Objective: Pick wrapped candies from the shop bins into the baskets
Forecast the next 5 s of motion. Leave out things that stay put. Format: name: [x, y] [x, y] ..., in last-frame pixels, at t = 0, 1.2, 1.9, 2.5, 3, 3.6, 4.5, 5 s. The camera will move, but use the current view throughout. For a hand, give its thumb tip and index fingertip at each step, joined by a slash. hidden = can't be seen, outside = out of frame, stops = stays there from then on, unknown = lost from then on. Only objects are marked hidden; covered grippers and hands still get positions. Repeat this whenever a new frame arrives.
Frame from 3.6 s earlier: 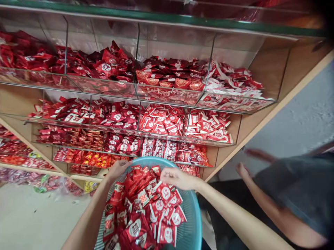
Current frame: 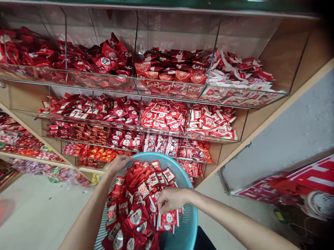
teal plastic basket: [146, 207] [148, 197] [148, 195] [149, 197] [149, 199] [146, 204] [149, 203] hidden
red candy packet with white circle: [169, 218] [171, 205] [171, 205] [171, 205] [171, 205] [171, 205] hidden hidden
red candy packet with white circle: hidden hidden [158, 122] [156, 130] [156, 124] [156, 149] [156, 212] [156, 212]
right hand: [163, 214]/[161, 215] [163, 123]/[163, 129] [159, 122]/[159, 123] [163, 132]/[165, 135] [160, 125]/[162, 127] [165, 149]/[167, 151] [166, 205]/[169, 204] [171, 140]/[171, 144]

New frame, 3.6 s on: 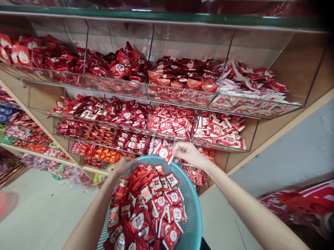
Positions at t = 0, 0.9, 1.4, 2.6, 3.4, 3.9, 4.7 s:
teal plastic basket: [149, 210] [152, 208] hidden [150, 207] [148, 211] [149, 205] [148, 203]
red candy packet with white circle: [164, 153] [161, 218] stops
red candy packet with white circle: hidden hidden hidden [175, 175] [181, 203] [179, 197] [179, 197]
right hand: [172, 154]/[174, 156] [170, 213]/[173, 212] [178, 146]/[178, 149] [179, 168]/[179, 172] [172, 197]/[171, 198] [170, 172]/[168, 175] [189, 126]/[190, 128]

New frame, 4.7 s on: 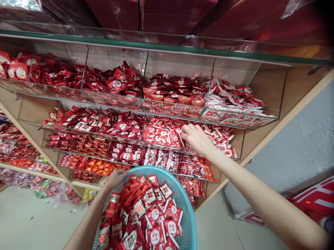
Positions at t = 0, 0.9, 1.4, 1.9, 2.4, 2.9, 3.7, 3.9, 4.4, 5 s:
teal plastic basket: [144, 220] [144, 224] [143, 228] [144, 226] [147, 217] [146, 216] [148, 219] [148, 220] [147, 225] [144, 228]
red candy packet with white circle: [180, 132] [175, 160] [162, 208] [164, 218] [164, 218] [164, 218] [164, 218] [164, 218] [164, 218] hidden
red candy packet with white circle: hidden hidden hidden hidden [177, 138] [173, 135] [176, 184] [176, 188] [176, 202] [165, 219]
right hand: [183, 137]/[184, 139] [181, 156]/[182, 156] [170, 204]/[165, 201] [167, 200]/[165, 198] [180, 139]/[175, 137] [178, 142]/[173, 140] [185, 183]/[181, 180] [181, 189]/[186, 171] [178, 200]/[180, 188] [176, 236]/[165, 223]

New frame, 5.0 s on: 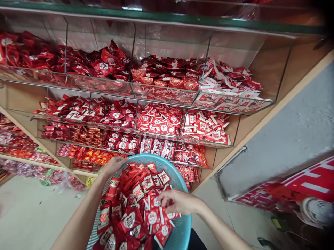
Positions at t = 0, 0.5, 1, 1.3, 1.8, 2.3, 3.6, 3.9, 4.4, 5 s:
teal plastic basket: [139, 209] [141, 203] [140, 202] [140, 202] [139, 208] [141, 207] [142, 202] [141, 203] [140, 207] [141, 210]
red candy packet with white circle: hidden hidden [163, 128] [164, 124] [164, 179] [165, 199] [162, 202] stops
red candy packet with white circle: hidden hidden hidden hidden hidden hidden [165, 122] [163, 122] [163, 159] [166, 178]
right hand: [167, 215]/[157, 204] [163, 157]/[159, 157] [163, 123]/[163, 125] [168, 123]/[171, 125] [169, 176]/[173, 176] [169, 195]/[173, 196] [165, 124]/[168, 124] [165, 122]/[167, 125] [171, 162]/[170, 160] [169, 182]/[171, 165]

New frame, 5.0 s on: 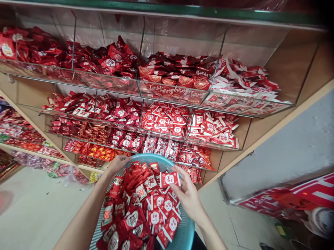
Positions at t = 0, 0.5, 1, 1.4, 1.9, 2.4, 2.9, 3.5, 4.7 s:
teal plastic basket: [142, 209] [141, 209] [141, 206] [142, 200] [143, 195] [145, 193] [144, 198] [144, 204] [145, 205]
red candy packet with white circle: [170, 179] [174, 184] [172, 197] [169, 193] [169, 193] [169, 193] [169, 193] [169, 193] hidden
red candy packet with white circle: hidden hidden hidden hidden hidden [165, 119] [170, 150] [174, 179] hidden
left hand: [132, 157]/[128, 164] [131, 158]/[127, 165] [131, 157]/[125, 165] [128, 158]/[124, 165] [127, 158]/[122, 166] [127, 157]/[123, 165] [129, 157]/[124, 165] [133, 157]/[128, 164] [139, 156]/[134, 162]
right hand: [173, 183]/[175, 167] [179, 180]/[181, 171] [170, 194]/[165, 201] [163, 153]/[161, 155] [157, 122]/[166, 117] [166, 122]/[168, 118] [169, 152]/[168, 147] [174, 178]/[173, 176] [167, 183]/[167, 183]

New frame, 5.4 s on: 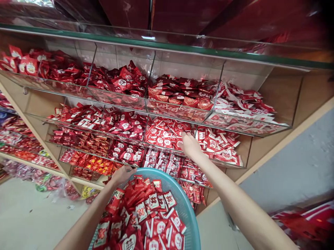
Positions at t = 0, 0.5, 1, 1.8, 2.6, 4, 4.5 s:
teal plastic basket: [145, 222] [144, 225] [142, 235] [142, 230] [143, 222] [141, 231] [144, 224]
red candy packet with white circle: [181, 143] [178, 155] [167, 209] [157, 238] hidden hidden hidden
red candy packet with white circle: hidden hidden hidden hidden [168, 140] outside hidden
left hand: [137, 170]/[131, 177] [138, 169]/[133, 176] [139, 169]/[134, 176] [135, 171]/[130, 178] [130, 172]/[126, 180] stops
right hand: [180, 143]/[180, 137] [186, 151]/[186, 153] [172, 205]/[175, 209] [162, 223]/[165, 221] [164, 142]/[169, 141] outside [167, 164]/[168, 167]

